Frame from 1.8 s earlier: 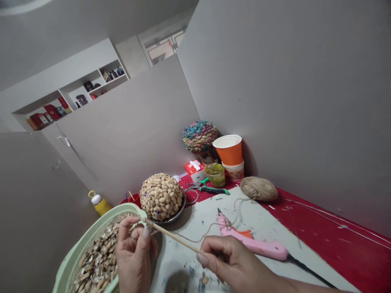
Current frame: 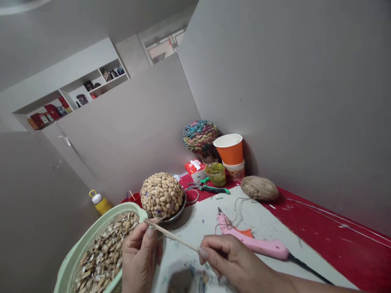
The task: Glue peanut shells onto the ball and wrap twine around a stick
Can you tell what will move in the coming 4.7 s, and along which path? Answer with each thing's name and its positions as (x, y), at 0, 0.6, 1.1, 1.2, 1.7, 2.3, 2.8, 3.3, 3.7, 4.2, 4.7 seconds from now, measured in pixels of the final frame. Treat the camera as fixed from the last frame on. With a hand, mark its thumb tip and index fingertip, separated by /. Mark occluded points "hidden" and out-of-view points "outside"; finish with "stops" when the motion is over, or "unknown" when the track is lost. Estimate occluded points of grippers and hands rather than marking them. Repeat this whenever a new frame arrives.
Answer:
left hand: (153, 227)/(157, 224) (152, 227)/(155, 220) (152, 229)/(158, 225) (152, 228)/(158, 222) (152, 231)/(159, 229) (147, 229)/(152, 212) (149, 232)/(156, 219) (150, 230)/(154, 222) (150, 230)/(153, 224) (149, 228)/(153, 226) (149, 229)/(150, 243)
right hand: (194, 248)/(205, 268) (197, 254)/(210, 269) (196, 255)/(205, 262) (197, 247)/(208, 260) (198, 252)/(206, 274) (199, 249)/(211, 263) (199, 252)/(212, 272) (197, 252)/(210, 263) (199, 252)/(209, 274) (199, 252)/(213, 268) (197, 254)/(208, 265)

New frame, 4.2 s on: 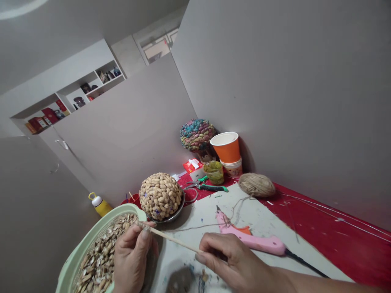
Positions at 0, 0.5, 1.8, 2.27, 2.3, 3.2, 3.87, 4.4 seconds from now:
left hand: (147, 229)/(151, 227) (146, 231)/(148, 244) (148, 232)/(150, 230) (147, 229)/(148, 234) (147, 229)/(148, 235) (147, 231)/(149, 234) (148, 231)/(150, 231) (147, 231)/(150, 228)
right hand: (196, 251)/(210, 266) (195, 253)/(206, 264) (198, 254)/(211, 272) (195, 252)/(206, 259) (195, 249)/(207, 259) (196, 253)/(210, 266) (196, 253)/(209, 267) (195, 258)/(203, 270)

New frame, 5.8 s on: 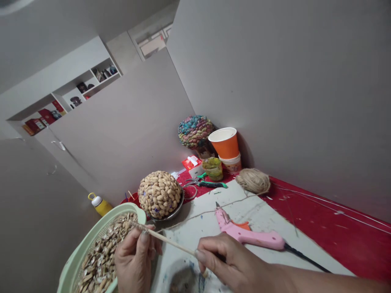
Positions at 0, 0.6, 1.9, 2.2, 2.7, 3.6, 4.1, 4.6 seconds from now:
left hand: (147, 231)/(151, 229) (147, 233)/(152, 232) (149, 235)/(151, 237) (149, 232)/(151, 249) (148, 235)/(151, 236) (148, 237)/(153, 230) (148, 232)/(153, 228) (149, 231)/(153, 234)
right hand: (194, 254)/(203, 273) (198, 252)/(210, 278) (195, 253)/(210, 271) (194, 254)/(203, 261) (193, 256)/(202, 269) (192, 250)/(206, 274) (194, 250)/(211, 281) (189, 256)/(207, 262)

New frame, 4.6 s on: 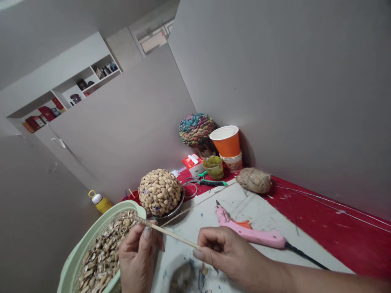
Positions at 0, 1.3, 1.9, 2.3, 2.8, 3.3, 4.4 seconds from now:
left hand: (149, 228)/(153, 231) (150, 231)/(153, 239) (149, 229)/(152, 228) (150, 229)/(153, 224) (152, 227)/(154, 225) (145, 230)/(153, 225) (144, 240)/(133, 214)
right hand: (190, 253)/(207, 260) (190, 256)/(201, 261) (192, 243)/(207, 256) (190, 250)/(205, 264) (189, 237)/(200, 249) (191, 241)/(205, 256) (194, 236)/(208, 252)

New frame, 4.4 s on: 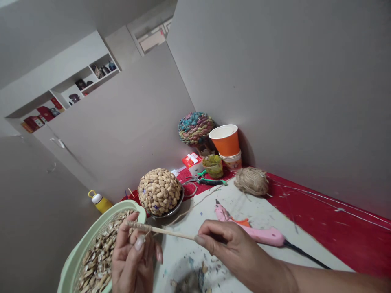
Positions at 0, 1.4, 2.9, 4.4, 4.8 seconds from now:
thin wooden stick: (175, 234) (179, 246) (176, 236) (179, 242) (178, 236)
left hand: (143, 239)/(133, 214) (151, 232)/(153, 227) (150, 229)/(154, 238) (150, 229)/(154, 227) (148, 226)/(153, 234)
right hand: (194, 235)/(207, 251) (191, 247)/(200, 267) (189, 250)/(199, 250) (191, 243)/(204, 271) (190, 249)/(205, 257)

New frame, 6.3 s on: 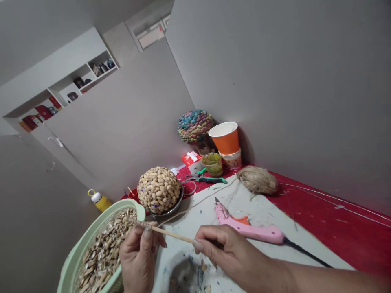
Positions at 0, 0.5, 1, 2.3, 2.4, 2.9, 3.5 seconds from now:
right hand: (192, 240)/(204, 259) (191, 244)/(203, 255) (188, 244)/(205, 258) (188, 247)/(200, 255) (190, 244)/(201, 251) (188, 248)/(199, 257) (189, 249)/(199, 258)

